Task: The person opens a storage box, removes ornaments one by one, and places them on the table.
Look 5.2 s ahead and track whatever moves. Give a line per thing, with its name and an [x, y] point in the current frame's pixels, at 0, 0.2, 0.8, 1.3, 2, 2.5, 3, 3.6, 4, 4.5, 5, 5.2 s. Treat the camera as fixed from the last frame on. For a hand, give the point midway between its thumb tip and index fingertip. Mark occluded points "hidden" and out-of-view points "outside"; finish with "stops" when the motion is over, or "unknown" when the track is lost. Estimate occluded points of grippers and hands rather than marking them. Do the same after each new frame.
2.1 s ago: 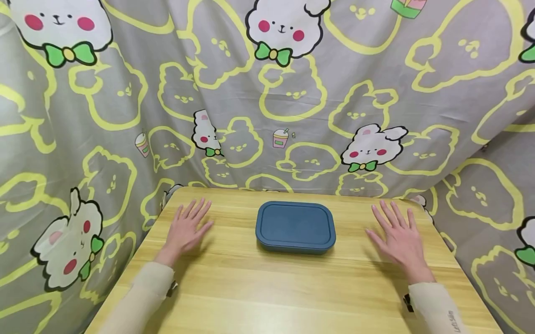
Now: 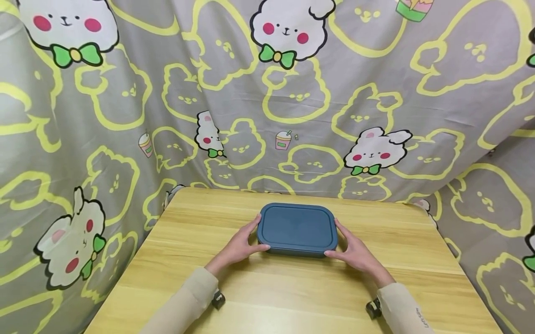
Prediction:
blue box lid: [298, 226] [298, 226] [299, 224] [299, 229] [297, 256] [295, 269] [296, 277] [296, 283] [294, 284] stops
left hand: [265, 231] [265, 230] [266, 231] [263, 237] [258, 264] [255, 279] [254, 287] [254, 290] [252, 287] stops
right hand: [332, 237] [332, 236] [334, 236] [335, 241] [337, 271] [336, 285] [336, 292] stops

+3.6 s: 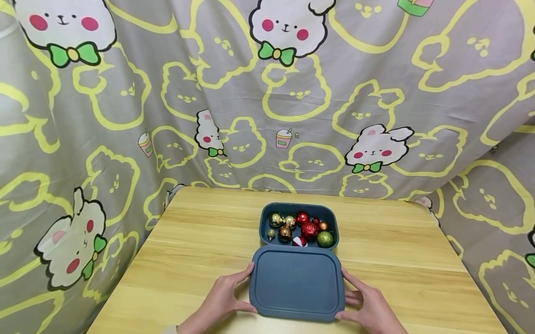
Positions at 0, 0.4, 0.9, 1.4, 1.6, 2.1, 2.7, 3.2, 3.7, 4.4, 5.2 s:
left hand: [255, 290] [253, 286] [254, 285] [255, 285] [256, 284] [256, 284] [256, 286] [256, 282] [253, 238] [259, 221] [262, 222]
right hand: [339, 294] [339, 294] [339, 292] [337, 291] [337, 291] [337, 291] [336, 291] [336, 290] [343, 260] [321, 222] [310, 226]

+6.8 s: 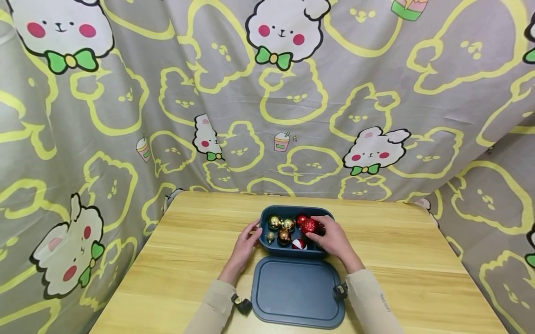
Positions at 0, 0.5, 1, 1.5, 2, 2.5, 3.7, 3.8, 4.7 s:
large red textured ball ornament: [311, 226] [322, 217] [340, 209] [349, 213] [353, 218] [353, 220] [352, 223] [351, 224] [342, 216]
right hand: [310, 227] [324, 217] [342, 209] [352, 211] [356, 217] [356, 219] [355, 223] [355, 223] [337, 209]

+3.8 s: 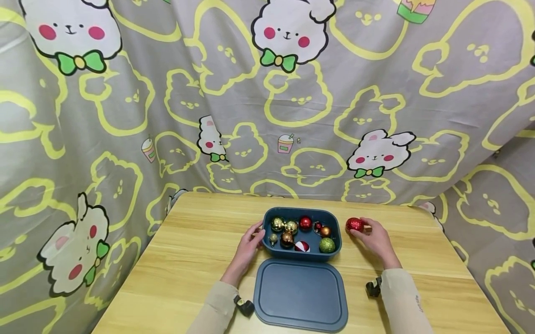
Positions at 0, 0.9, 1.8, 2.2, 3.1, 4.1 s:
large red textured ball ornament: [354, 226] [345, 218] stops
red and white striped ball ornament: [302, 247] [302, 247] [302, 247] [301, 244] [301, 241] [324, 224]
right hand: [359, 226] [340, 211] [301, 238] [297, 245] [299, 240] [326, 221]

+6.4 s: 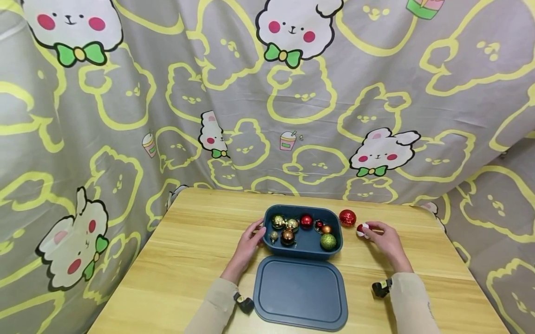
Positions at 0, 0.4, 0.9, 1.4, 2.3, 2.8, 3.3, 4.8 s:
right hand: [366, 227] [366, 225] [367, 225] [369, 219] [324, 220] [293, 226] [284, 233] [290, 228]

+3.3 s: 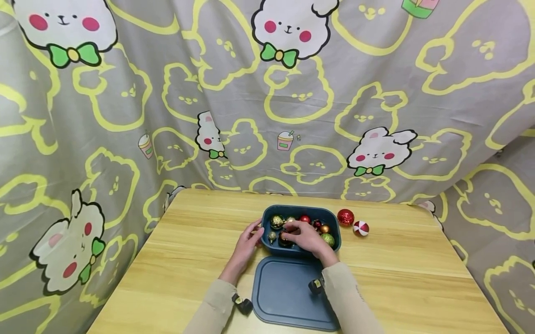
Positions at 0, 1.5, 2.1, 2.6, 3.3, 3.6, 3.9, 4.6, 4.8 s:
shiny bronze ball ornament: [286, 238] [289, 230] [314, 221] [343, 217] [376, 220] [382, 221] [383, 222] [376, 225] [376, 226]
right hand: [282, 233] [288, 228] [314, 220] [345, 215] [380, 217] [386, 218] [388, 219] [380, 223] [379, 224]

